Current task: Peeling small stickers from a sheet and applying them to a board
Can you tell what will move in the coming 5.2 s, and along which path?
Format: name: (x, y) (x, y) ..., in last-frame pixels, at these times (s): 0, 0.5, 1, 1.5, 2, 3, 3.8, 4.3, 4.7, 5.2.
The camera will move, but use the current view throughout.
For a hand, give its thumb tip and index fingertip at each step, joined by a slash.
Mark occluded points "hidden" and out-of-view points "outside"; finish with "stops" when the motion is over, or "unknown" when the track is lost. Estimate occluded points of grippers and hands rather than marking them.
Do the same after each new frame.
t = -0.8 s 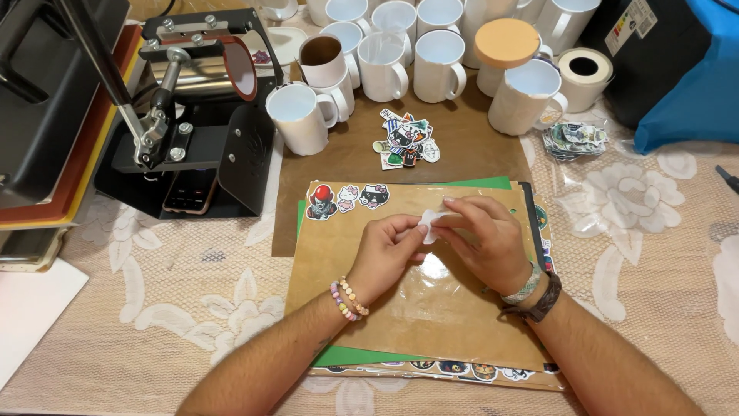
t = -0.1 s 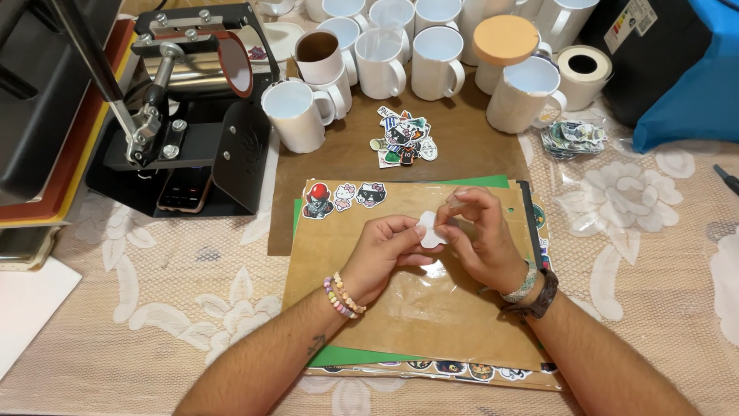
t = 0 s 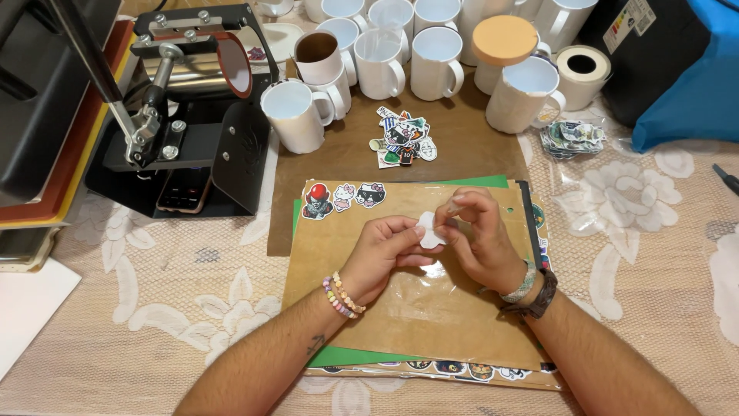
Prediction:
small clown sticker with red hair: (430, 230) (430, 230) (421, 232) (404, 127) stops
black Hello Kitty sticker: (369, 195) (369, 195) (369, 195) (369, 195) (369, 195) (375, 193) (381, 177) (400, 203) (417, 229) (418, 240)
left hand: (425, 229)/(432, 231) (424, 229)/(432, 232) (412, 221)/(417, 227) (393, 132)/(397, 135) (393, 170)/(392, 145) (364, 203)/(363, 199) (362, 188)/(364, 188) (353, 164)/(353, 167) (417, 233)/(420, 235) (420, 236)/(426, 236)
right hand: (443, 226)/(455, 201) (444, 228)/(456, 207) (442, 234)/(452, 219) (453, 212)/(471, 194) (456, 209)/(466, 196) (411, 273)/(398, 218) (413, 272)/(401, 219) (417, 275)/(403, 221) (431, 234)/(444, 201) (432, 237)/(427, 216)

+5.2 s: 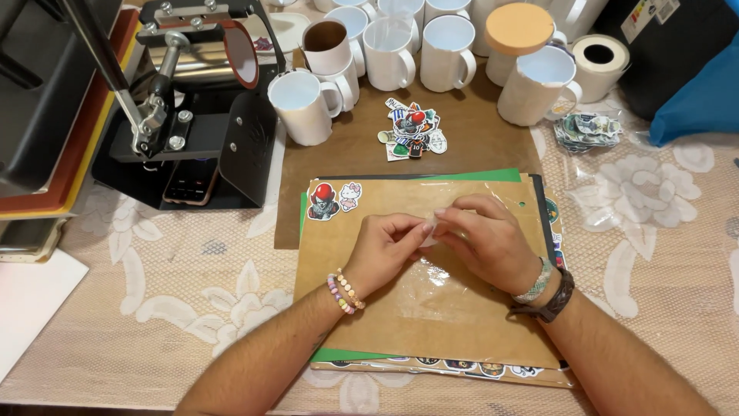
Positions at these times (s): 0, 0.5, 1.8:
black Hello Kitty sticker: (428, 231) (426, 231) (409, 122)
left hand: (430, 227)/(436, 227) (423, 220)/(431, 224) (354, 188)/(355, 171)
right hand: (442, 229)/(438, 207) (443, 228)/(438, 210) (430, 258)/(422, 201)

